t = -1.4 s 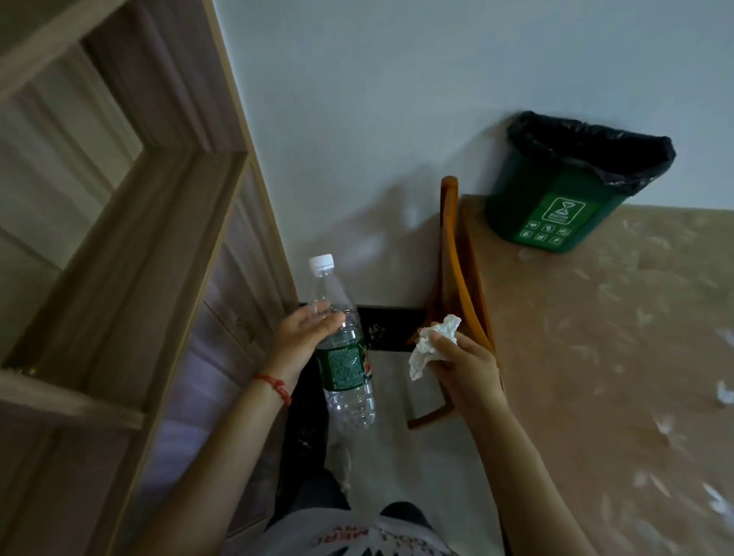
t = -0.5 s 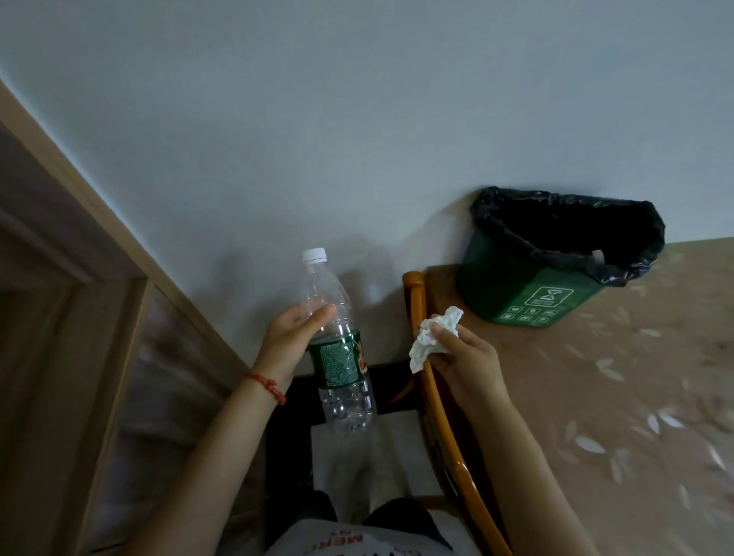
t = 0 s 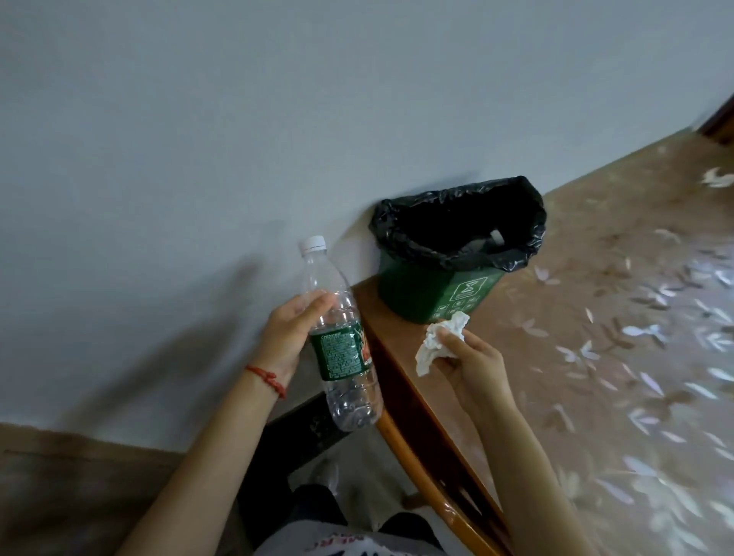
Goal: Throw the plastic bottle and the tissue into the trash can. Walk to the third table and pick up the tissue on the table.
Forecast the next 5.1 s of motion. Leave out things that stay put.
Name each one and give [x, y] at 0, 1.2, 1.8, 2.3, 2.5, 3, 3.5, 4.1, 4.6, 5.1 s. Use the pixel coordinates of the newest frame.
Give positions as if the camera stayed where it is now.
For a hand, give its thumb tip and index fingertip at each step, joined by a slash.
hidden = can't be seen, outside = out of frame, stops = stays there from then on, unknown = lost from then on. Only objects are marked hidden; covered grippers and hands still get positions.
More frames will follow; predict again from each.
clear plastic bottle with green label: [338, 337] [369, 290] [382, 258] [431, 169] [439, 159] [421, 224] [413, 224] [413, 224] [413, 224] hidden
loosely crumpled white tissue: [439, 340] [476, 212] hidden hidden hidden hidden hidden hidden hidden hidden
left hand: [341, 298]/[340, 296] [370, 239]/[375, 252] [386, 203]/[389, 215] [445, 115]/[422, 124] [448, 127]/[419, 120] [434, 194]/[405, 176] [404, 305]/[396, 275] [440, 351]/[442, 316] [573, 493]/[572, 444] outside
right hand: [437, 331]/[431, 328] [469, 203]/[467, 206] [466, 281]/[483, 261] [467, 344]/[480, 320] [462, 346]/[475, 323] [449, 346]/[462, 325] [444, 359]/[457, 339] [494, 415]/[521, 405] outside outside

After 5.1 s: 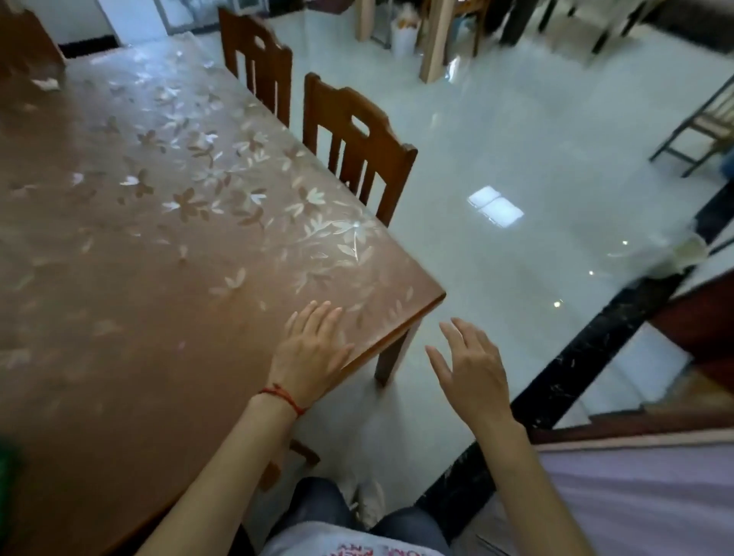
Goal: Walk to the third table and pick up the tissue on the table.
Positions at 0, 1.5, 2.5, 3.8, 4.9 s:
left hand: [351, 330]/[332, 327] [602, 260]/[565, 259] [662, 136]/[623, 150] [455, 65]/[434, 88] outside/[311, 6]
right hand: [433, 346]/[444, 332] [664, 324]/[680, 323] [721, 161]/[717, 168] [496, 61]/[491, 65] outside

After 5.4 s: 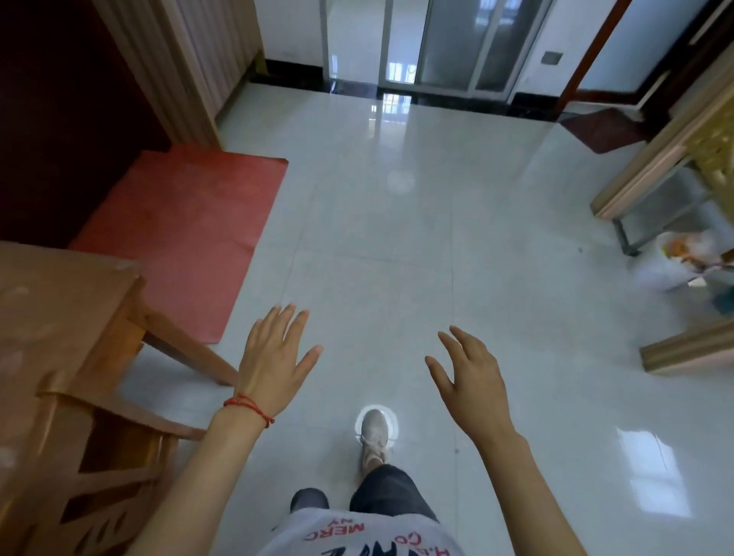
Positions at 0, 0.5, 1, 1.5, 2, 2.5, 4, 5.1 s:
left hand: [322, 334]/[301, 326] [332, 207]/[313, 218] [289, 127]/[276, 145] [226, 104]/[213, 130] [176, 97]/[158, 127] [61, 85]/[51, 113] outside outside
right hand: [430, 362]/[442, 343] [409, 213]/[416, 211] [353, 122]/[361, 127] [277, 84]/[279, 90] [221, 88]/[212, 82] [106, 65]/[110, 73] outside outside

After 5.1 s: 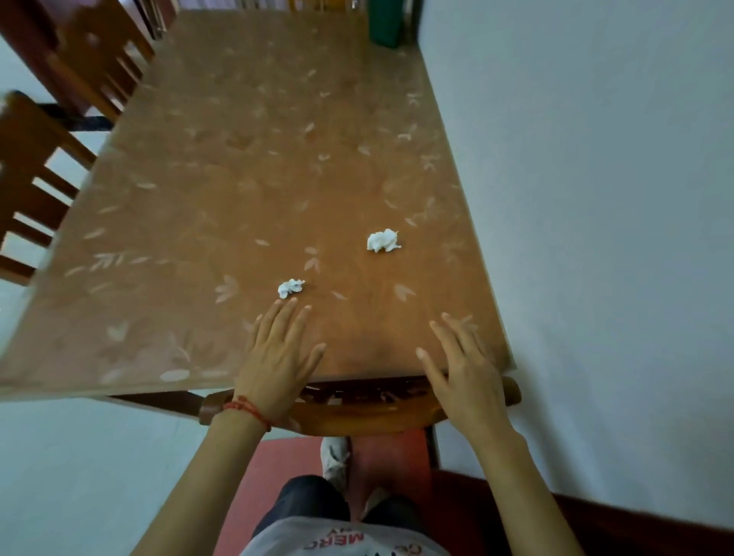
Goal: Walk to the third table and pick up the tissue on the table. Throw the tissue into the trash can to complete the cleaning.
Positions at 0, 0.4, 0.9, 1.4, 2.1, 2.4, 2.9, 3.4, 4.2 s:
small twisted white tissue: [290, 288] [290, 288] [294, 287] [296, 283] [292, 285] [289, 287] [268, 288] [191, 308] outside
balled-up white tissue: [383, 241] [383, 241] [383, 241] [383, 241] [375, 242] [374, 246] [351, 247] [276, 256] outside
left hand: [323, 330]/[306, 319] [300, 288]/[284, 274] [296, 288]/[288, 270] [299, 284]/[296, 282] [298, 280]/[297, 280] [295, 283]/[294, 282] [274, 283]/[275, 281] [198, 301]/[200, 303] outside
right hand: [419, 348]/[432, 327] [382, 296]/[394, 272] [382, 283]/[392, 264] [376, 261]/[384, 246] [366, 242]/[375, 227] [369, 244]/[368, 236] [345, 245]/[346, 238] [272, 256]/[266, 247] outside

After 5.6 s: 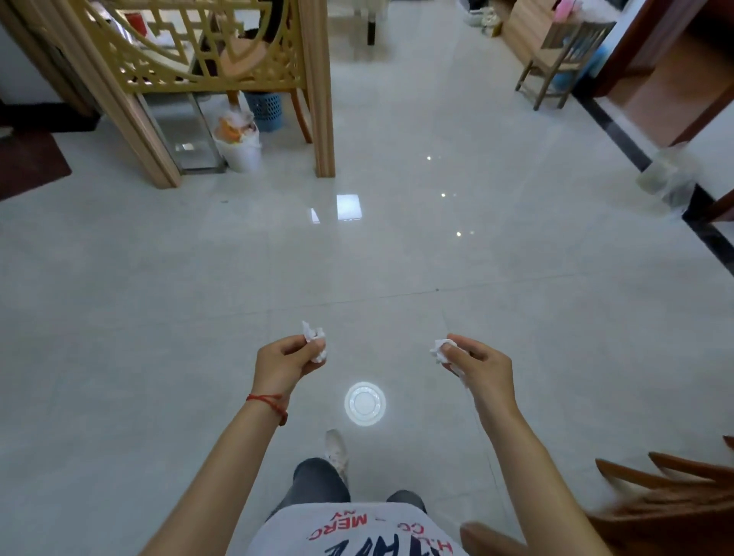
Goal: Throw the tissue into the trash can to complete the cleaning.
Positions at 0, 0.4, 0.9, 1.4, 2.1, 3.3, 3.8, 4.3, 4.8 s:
small twisted white tissue: [314, 342] [320, 244] [376, 165] [459, 145] [563, 152] outside outside outside outside
balled-up white tissue: [445, 352] [424, 267] [449, 191] [510, 196] [593, 219] outside outside outside outside
left hand: [323, 340]/[324, 346] [326, 247]/[326, 246] [380, 170]/[381, 165] [462, 152]/[458, 145] [564, 162]/[564, 151] outside outside outside outside
right hand: [442, 346]/[441, 339] [422, 260]/[426, 258] [450, 186]/[453, 186] [512, 190]/[515, 195] [598, 212]/[603, 220] outside outside outside outside

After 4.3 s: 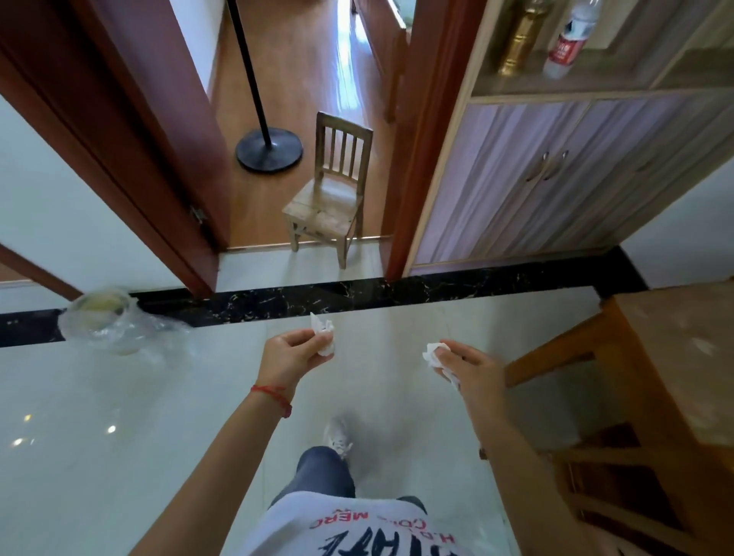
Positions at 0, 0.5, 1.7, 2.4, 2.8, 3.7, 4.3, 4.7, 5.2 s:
small twisted white tissue: [323, 334] [358, 222] [519, 143] [606, 156] [678, 147] outside outside outside outside
balled-up white tissue: [438, 357] [439, 247] [550, 187] [640, 193] [721, 184] outside outside outside outside
left hand: [331, 334]/[332, 336] [364, 222]/[366, 222] [520, 149]/[524, 146] [607, 161]/[614, 157] [681, 151]/[682, 149] outside outside outside outside
right hand: [434, 349]/[435, 344] [436, 243]/[437, 238] [554, 187]/[556, 180] [645, 191]/[650, 191] [726, 182]/[728, 180] outside outside outside outside

